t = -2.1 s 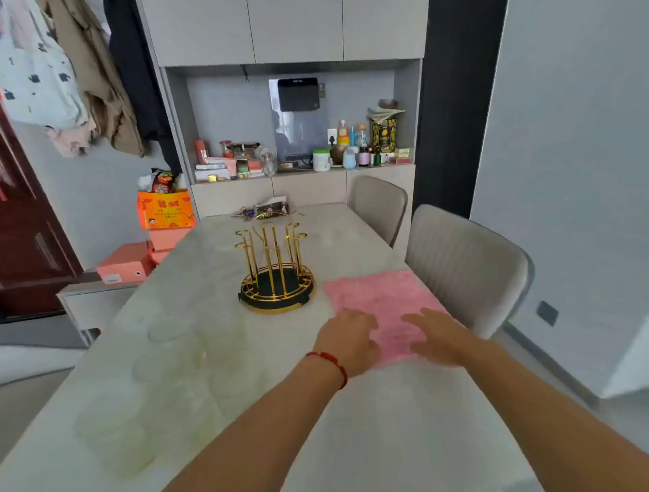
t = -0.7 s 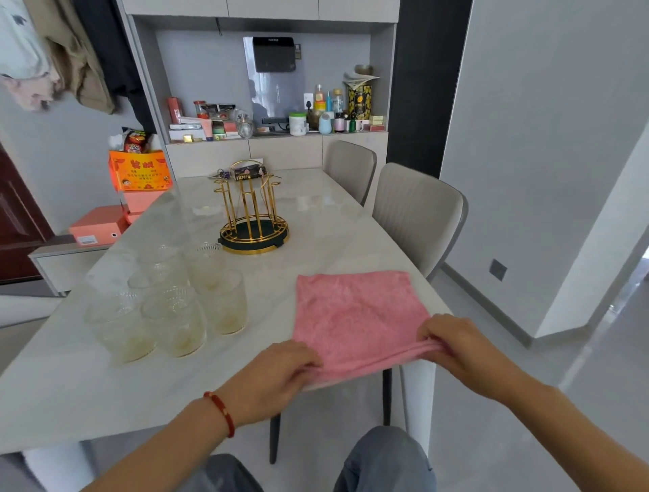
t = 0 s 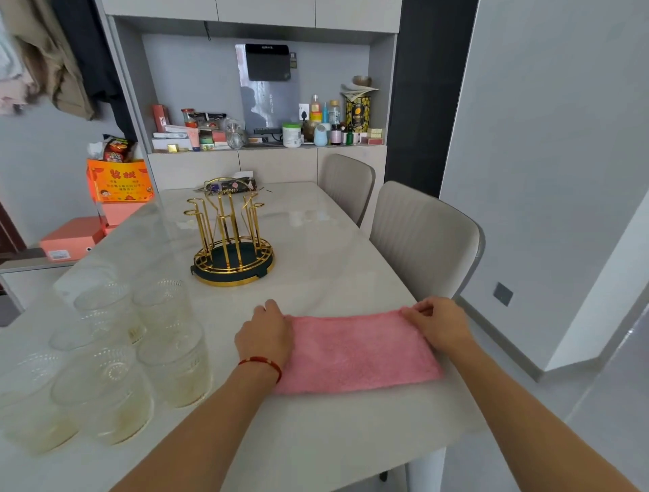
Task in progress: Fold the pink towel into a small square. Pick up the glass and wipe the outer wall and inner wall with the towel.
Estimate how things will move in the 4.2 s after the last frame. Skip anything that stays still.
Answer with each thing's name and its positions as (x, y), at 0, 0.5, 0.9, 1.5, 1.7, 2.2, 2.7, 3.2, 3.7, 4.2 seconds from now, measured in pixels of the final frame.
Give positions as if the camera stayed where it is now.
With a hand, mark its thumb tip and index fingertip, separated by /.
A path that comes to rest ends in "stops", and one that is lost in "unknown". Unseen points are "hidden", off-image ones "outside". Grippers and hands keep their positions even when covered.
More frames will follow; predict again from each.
pink towel: (360, 352) (348, 350) (308, 364) (309, 351) (307, 354) (345, 359) (332, 346) (294, 368) (305, 313) (306, 294)
clear textured glass: (176, 365) (176, 365) (176, 365) (176, 365) (176, 365) (176, 365) (176, 365) (205, 350) (236, 332) (284, 306)
left hand: (283, 311)/(275, 314) (349, 362)/(340, 327) (278, 350)/(289, 351) (274, 347)/(274, 327) (275, 354)/(273, 326) (337, 319)/(350, 302) (299, 312)/(298, 319) (225, 339)/(217, 317) (259, 335)/(253, 270) (299, 276)/(276, 273)
right hand: (403, 305)/(412, 314) (405, 329)/(410, 334) (288, 329)/(292, 332) (333, 355)/(347, 361) (331, 351)/(342, 342) (354, 321)/(347, 299) (381, 304)/(329, 313) (321, 336)/(299, 325) (320, 283)/(305, 271) (296, 262)/(308, 246)

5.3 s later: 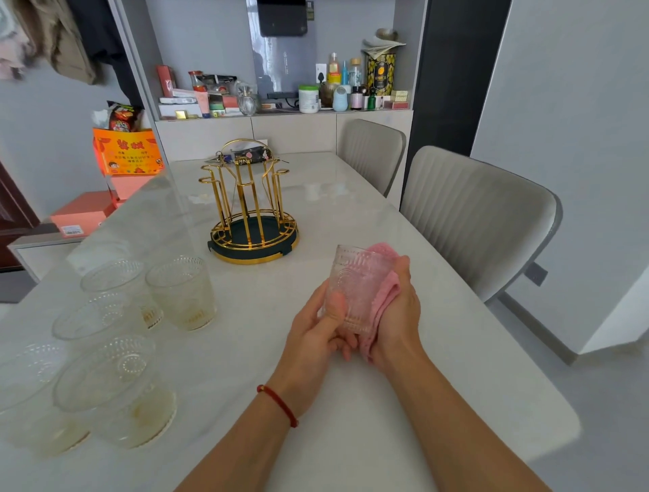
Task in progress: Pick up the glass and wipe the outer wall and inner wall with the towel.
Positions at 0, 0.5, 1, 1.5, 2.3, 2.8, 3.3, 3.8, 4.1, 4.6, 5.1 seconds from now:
pink towel: (379, 296) (379, 302) (385, 305) (380, 307) (389, 306) (401, 297) (401, 303) (397, 307) (394, 302) (398, 303) (407, 289)
clear textured glass: (355, 288) (357, 289) (366, 289) (360, 289) (366, 297) (373, 294) (377, 297) (376, 298) (368, 299) (374, 299) (371, 308)
left hand: (342, 290)/(353, 277) (329, 286)/(337, 305) (335, 290)/(342, 307) (337, 295)/(341, 316) (354, 297)/(345, 305) (373, 306)/(355, 322) (371, 300)/(359, 334) (346, 290)/(349, 347) (350, 298)/(352, 337) (337, 285)/(356, 352) (333, 290)/(350, 362)
right hand: (402, 255)/(358, 265) (405, 258)/(360, 266) (409, 258)/(360, 266) (403, 262)/(357, 270) (414, 266)/(362, 269) (426, 268)/(382, 264) (422, 269)/(379, 265) (416, 271)/(375, 266) (415, 272)/(378, 266) (418, 271)/(381, 266) (427, 265)/(389, 257)

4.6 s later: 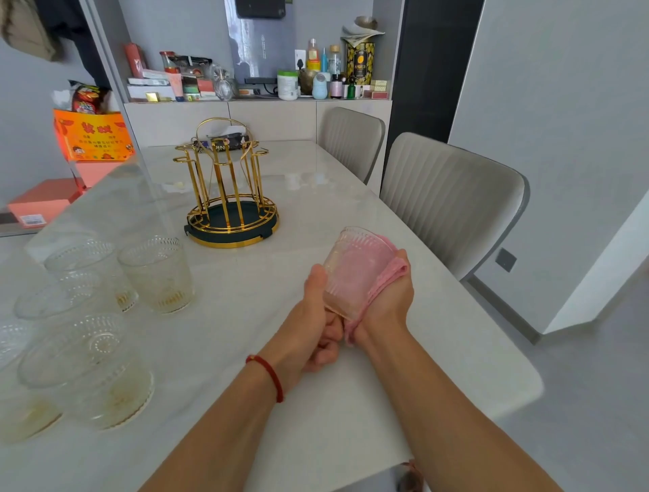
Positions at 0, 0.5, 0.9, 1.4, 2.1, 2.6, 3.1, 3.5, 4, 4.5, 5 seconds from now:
pink towel: (377, 279) (386, 265) (350, 282) (348, 317) (334, 345) (361, 356) (357, 367) (354, 331) (345, 354) (334, 358) (335, 341)
clear textured glass: (354, 273) (351, 281) (320, 281) (317, 302) (329, 320) (335, 320) (337, 332) (332, 312) (325, 322) (324, 318) (331, 319)
left hand: (318, 261)/(337, 326) (314, 266)/(331, 336) (288, 260)/(323, 297) (289, 266)/(305, 303) (303, 267)/(315, 293) (300, 282)/(322, 289) (300, 270)/(328, 298) (305, 271)/(330, 302) (280, 278)/(315, 271) (280, 268)/(314, 279) (305, 276)/(334, 290)
right hand: (396, 248)/(361, 244) (405, 241)/(368, 234) (348, 222)/(347, 255) (331, 393)/(353, 355) (310, 350)/(309, 359) (331, 321)/(326, 390) (363, 314)/(341, 401) (327, 317)/(354, 367) (371, 279)/(308, 339) (350, 304)/(336, 392) (327, 329)/(303, 358)

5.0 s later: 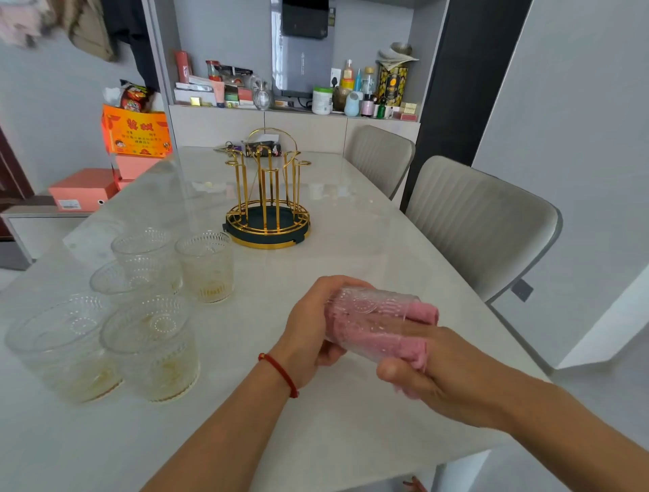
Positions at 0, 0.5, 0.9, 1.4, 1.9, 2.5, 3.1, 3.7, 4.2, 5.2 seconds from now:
pink towel: (390, 340) (399, 359) (387, 340) (400, 376) (384, 382) (402, 351) (401, 352) (429, 361) (463, 334) (382, 332)
clear textured glass: (370, 324) (378, 331) (374, 323) (383, 344) (369, 341) (380, 332) (369, 334) (359, 326) (342, 317) (360, 303)
left hand: (349, 280)/(373, 297) (345, 282)/(376, 280) (340, 268)/(369, 289) (349, 291)/(375, 300) (339, 283)/(365, 305) (351, 278)/(379, 295) (353, 284)/(372, 311) (328, 277)/(349, 294) (332, 290)/(355, 302) (326, 272)/(325, 299)
right hand: (384, 328)/(358, 353) (436, 284)/(356, 351) (378, 340)/(351, 371) (444, 314)/(357, 352) (419, 321)/(358, 406) (386, 351)/(363, 384) (371, 356)/(347, 374) (483, 312)/(406, 333) (528, 305)/(431, 329) (386, 286)/(367, 306)

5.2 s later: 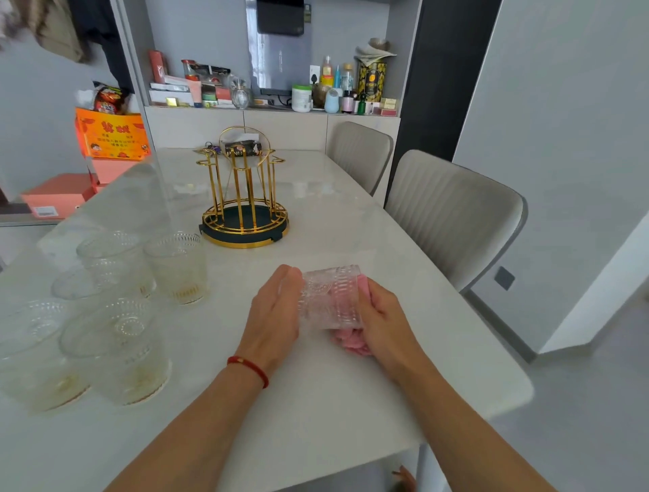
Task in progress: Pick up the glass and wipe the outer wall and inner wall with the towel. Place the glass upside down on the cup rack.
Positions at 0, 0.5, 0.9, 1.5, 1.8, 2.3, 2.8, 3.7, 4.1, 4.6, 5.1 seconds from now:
pink towel: (353, 325) (360, 324) (357, 315) (360, 318) (360, 323) (360, 325) (354, 321) (354, 304) (353, 315) (317, 257) (318, 237)
clear textured glass: (331, 297) (334, 290) (323, 305) (332, 298) (329, 306) (333, 302) (319, 311) (317, 312) (317, 297) (259, 262) (250, 215)
left hand: (296, 268)/(296, 295) (306, 263)/(319, 292) (299, 277)/(287, 304) (304, 267)/(311, 312) (304, 282)/(290, 311) (300, 276)/(308, 314) (296, 286)/(282, 319) (285, 272)/(273, 314) (295, 265)/(293, 294) (310, 279)/(277, 241) (288, 237)/(263, 206)
right hand: (355, 279)/(338, 300) (365, 275)/(346, 299) (356, 286)/(342, 298) (360, 287)/(350, 301) (354, 299)/(348, 305) (357, 298)/(348, 309) (345, 297)/(338, 302) (345, 300)/(340, 287) (347, 296)/(338, 279) (286, 290)/(262, 247) (318, 235)/(292, 236)

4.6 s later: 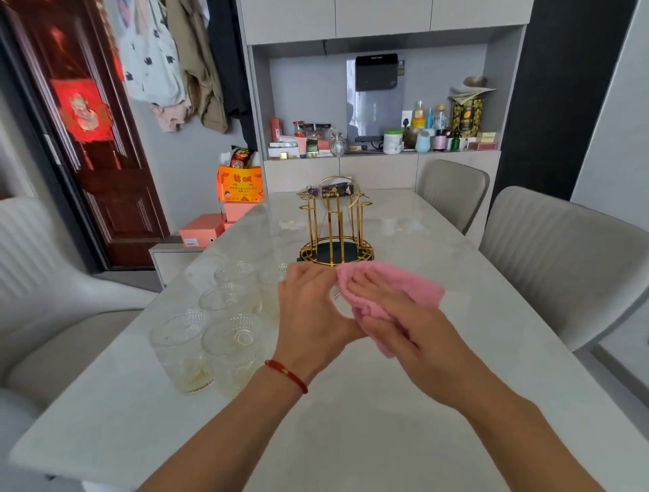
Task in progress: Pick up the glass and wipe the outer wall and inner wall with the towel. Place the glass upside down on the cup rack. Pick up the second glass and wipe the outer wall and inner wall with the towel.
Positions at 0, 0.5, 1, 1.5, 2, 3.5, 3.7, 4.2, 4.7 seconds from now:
pink towel: (393, 294) (395, 276) (381, 281) (380, 288) (379, 291) (422, 295) (425, 287) (390, 301) (398, 303)
clear textured glass: (343, 294) (339, 255) (322, 129) (333, 169) (336, 200) (330, 198) stops
clear textured glass: (236, 353) (236, 353) (236, 353) hidden hidden (348, 294) (375, 283) (371, 288) (374, 290)
left hand: (387, 313)/(359, 277) (369, 274)/(349, 246) (329, 110)/(305, 120) (342, 157)/(320, 160) (349, 200)/(319, 201) (355, 297)/(363, 234) (388, 281)/(372, 231) (380, 278)/(361, 258) (378, 297)/(353, 263)
right hand: (364, 321)/(346, 282) (395, 274)/(372, 273) (390, 265)/(377, 267) (377, 260)/(373, 283) (378, 266)/(378, 278) (451, 271)/(409, 275) (488, 260)/(413, 259) (385, 272)/(378, 271) (418, 268)/(382, 272)

